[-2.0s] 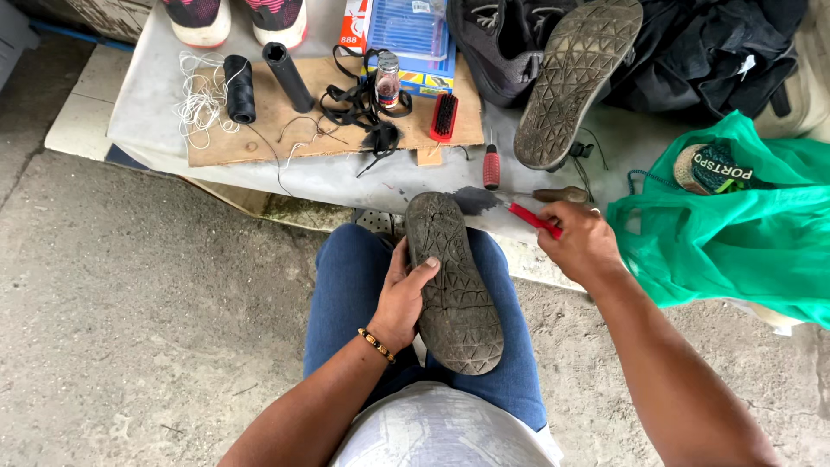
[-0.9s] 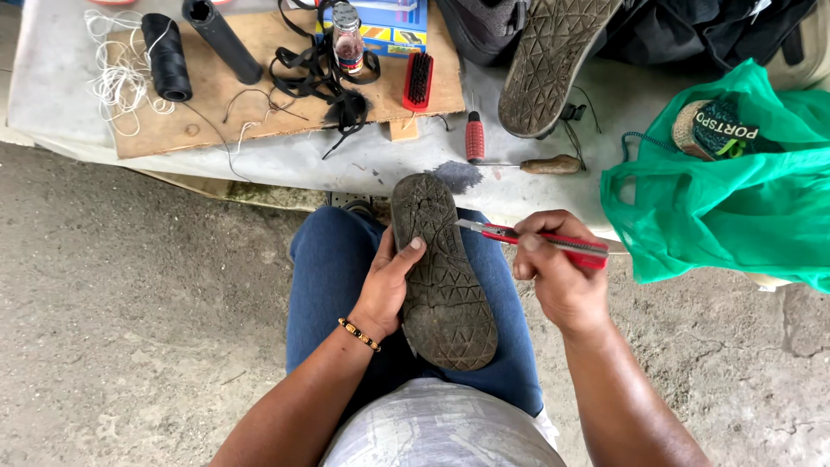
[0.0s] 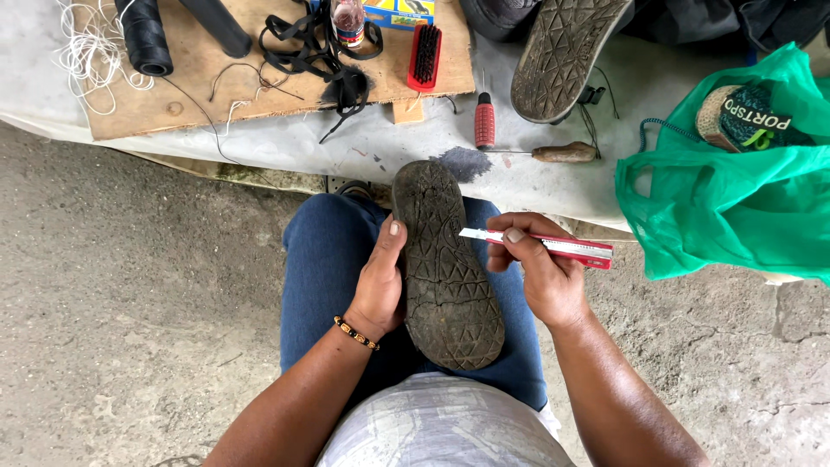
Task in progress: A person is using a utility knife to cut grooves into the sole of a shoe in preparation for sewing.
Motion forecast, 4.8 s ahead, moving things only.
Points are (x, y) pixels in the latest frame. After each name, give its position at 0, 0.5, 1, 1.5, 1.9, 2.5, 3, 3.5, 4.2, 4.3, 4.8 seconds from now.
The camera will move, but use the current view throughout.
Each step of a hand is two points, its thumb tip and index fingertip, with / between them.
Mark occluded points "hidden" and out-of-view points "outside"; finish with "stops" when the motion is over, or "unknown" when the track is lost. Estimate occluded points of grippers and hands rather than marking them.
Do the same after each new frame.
red utility knife: (542, 245) (551, 261) (543, 251) (524, 223) (523, 226) (513, 247) (540, 255) (536, 259) (520, 249) (516, 262) (510, 264)
left hand: (400, 225)/(409, 206) (431, 245)/(428, 212) (430, 239)/(423, 212) (435, 238)/(423, 214) (439, 234)/(427, 213) (437, 234)/(425, 212) (424, 226)/(417, 213) stops
right hand: (507, 233)/(490, 227) (511, 246)/(505, 231) (503, 240)/(488, 229) (474, 210)/(471, 199) (476, 215)/(470, 202) (464, 241)/(467, 226) (491, 244)/(495, 234) (484, 249)/(481, 238) (528, 253)/(535, 234) (518, 270)/(524, 252) (490, 263)/(511, 271)

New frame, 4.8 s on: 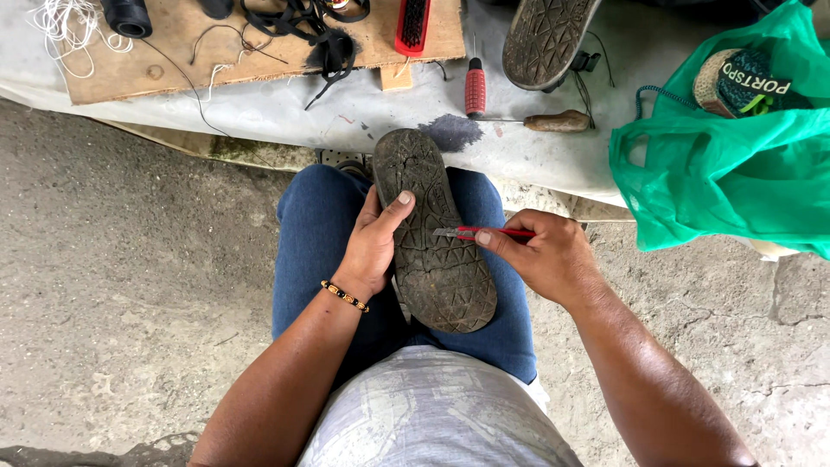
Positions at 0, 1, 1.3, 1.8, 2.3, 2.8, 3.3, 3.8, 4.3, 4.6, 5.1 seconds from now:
red utility knife: (499, 233) (508, 249) (529, 229) (514, 233) (508, 235) (511, 250) (516, 257) (524, 273) (531, 281) (533, 286) (542, 290)
left hand: (409, 191)/(406, 182) (409, 194)/(408, 179) (420, 208)/(407, 183) stops
right hand: (479, 232)/(501, 241) (476, 245)/(480, 228) (491, 218)/(483, 206) (474, 219)/(472, 206) (474, 220)/(470, 208) (476, 236)/(473, 222) (481, 244)/(478, 229) (488, 257)/(486, 244) (495, 266)/(493, 255) (497, 270)/(495, 258) (502, 277)/(499, 263)

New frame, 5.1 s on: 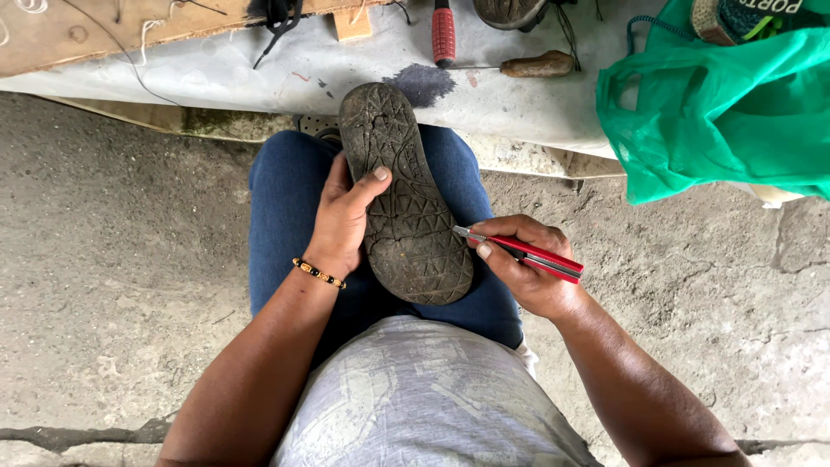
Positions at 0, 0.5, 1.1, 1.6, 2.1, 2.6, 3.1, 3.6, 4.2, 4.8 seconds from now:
dark sandal with worn patterned sole: (403, 195) (395, 216) (393, 213) (392, 213) (394, 213) (393, 210) (388, 226) (392, 229) (397, 218) (442, 267)
red utility knife: (521, 250) (535, 254) (504, 248) (501, 258) (509, 274) (515, 274) (531, 269) (521, 263) (539, 250) (483, 109)
left hand: (391, 170)/(374, 144) (403, 233)/(390, 209) (405, 231)/(389, 215) (398, 227)/(386, 211) (400, 227)/(387, 208) (395, 223)/(383, 205) (394, 231)/(380, 217) (402, 239)/(384, 223) (418, 244)/(412, 225) (391, 250)/(438, 200)
right hand: (479, 239)/(476, 224) (488, 246)/(485, 231) (459, 238)/(454, 223) (461, 246)/(457, 232) (470, 262)/(465, 247) (474, 263)/(468, 249) (488, 259)/(484, 245) (477, 252)/(473, 237) (502, 228)/(495, 214) (417, 131)/(403, 117)

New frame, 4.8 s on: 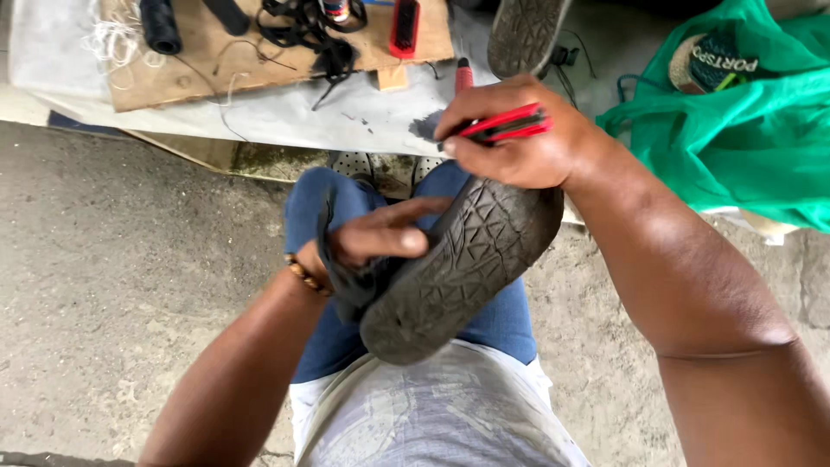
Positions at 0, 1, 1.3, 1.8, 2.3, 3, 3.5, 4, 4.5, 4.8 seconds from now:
dark sandal with worn patterned sole: (464, 262) (433, 230) (431, 230) (431, 232) (431, 233) (436, 237) (433, 235) (434, 235) (435, 233) (436, 228)
red utility knife: (499, 127) (462, 216) (457, 218) (457, 222) (459, 229) (472, 238) (465, 236) (468, 244) (476, 256) (498, 233)
left hand: (422, 241)/(461, 209) (395, 219)/(409, 221) (394, 221)/(408, 225) (394, 221)/(408, 227) (393, 213)/(402, 225) (397, 215)/(402, 231) (397, 215)/(402, 230) (396, 215)/(399, 232) (399, 212)/(402, 231) (421, 212)/(410, 224)
right hand: (447, 143)/(437, 134) (426, 208)/(426, 197) (422, 209)/(422, 200) (423, 215)/(422, 204) (423, 222)/(422, 208) (441, 225)/(438, 218) (429, 228)/(430, 214) (433, 237)/(431, 225) (441, 247)/(439, 234) (471, 222)/(468, 213)

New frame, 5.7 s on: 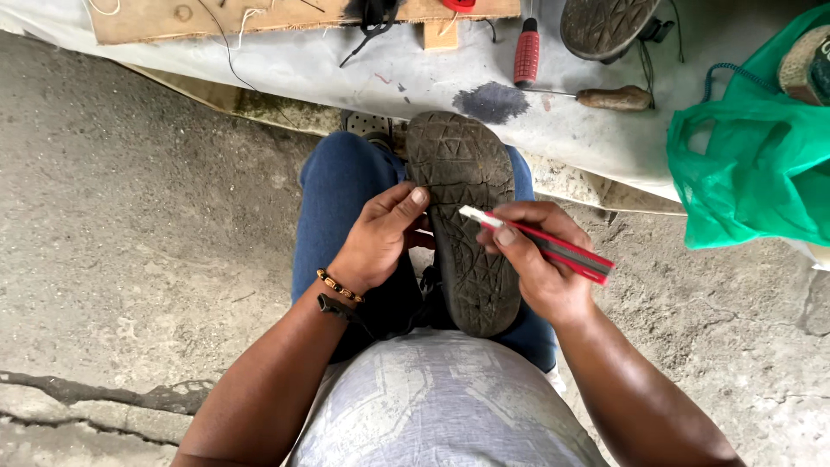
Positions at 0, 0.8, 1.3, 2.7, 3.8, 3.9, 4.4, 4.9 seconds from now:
dark sandal with worn patterned sole: (467, 224) (470, 220) (470, 221) (469, 211) (467, 200) (467, 200) (469, 202) (462, 205)
red utility knife: (538, 241) (506, 213) (504, 220) (530, 205) (492, 160) (488, 166) (490, 179) (511, 162)
left hand: (426, 192)/(433, 206) (424, 188)/(437, 201) (425, 190)/(433, 208) (412, 150)/(425, 142) (415, 140)/(428, 144) (415, 140)/(428, 144) (417, 144)/(427, 146) (405, 150)/(412, 154)
right hand: (492, 227)/(494, 211) (468, 199)/(470, 187) (463, 206)/(466, 192) (482, 192)/(484, 171) (450, 143)/(451, 133) (449, 141)/(446, 131) (453, 160)/(450, 147) (468, 142)/(465, 131)

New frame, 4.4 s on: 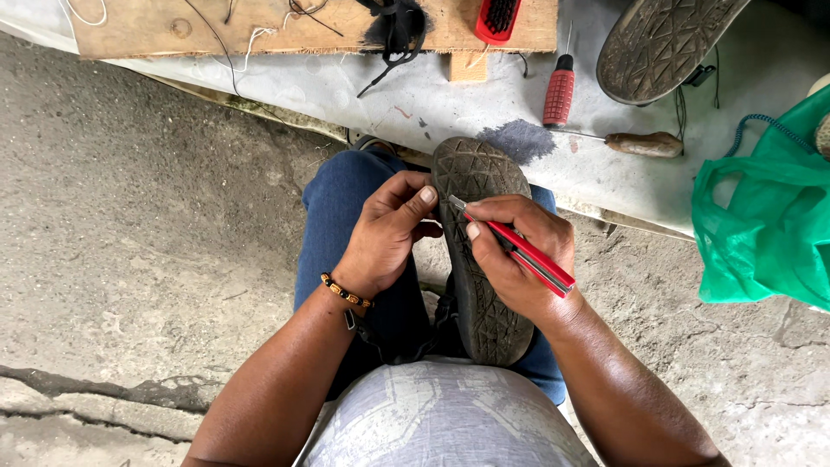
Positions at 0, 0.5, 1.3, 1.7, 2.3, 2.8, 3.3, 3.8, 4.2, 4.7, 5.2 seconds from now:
dark sandal with worn patterned sole: (485, 252) (477, 255) (475, 253) (477, 256) (472, 255) (443, 249) (434, 281) (420, 276) (411, 254) (406, 212) (403, 213)
red utility knife: (514, 244) (542, 238) (471, 273) (497, 288) (537, 272) (530, 268) (712, 300) (637, 319) (606, 298) (605, 249) (574, 226)
left hand: (433, 187)/(443, 188) (420, 194)/(427, 196) (424, 191)/(427, 194) (427, 193)/(428, 196) (436, 177)/(439, 188) (392, 196)/(390, 172) (512, 274)/(511, 246) (447, 321)/(491, 250) (420, 306)/(488, 255) (405, 269)/(477, 231) (420, 257)/(474, 238)
right hand: (475, 220)/(473, 206) (497, 212)/(493, 198) (449, 230)/(440, 223) (474, 251)/(455, 240) (499, 253)/(489, 245) (515, 251)/(490, 235) (669, 286)/(649, 249) (588, 300)/(577, 269) (547, 284)/(545, 258) (543, 234)/(536, 215) (516, 217)/(513, 199)

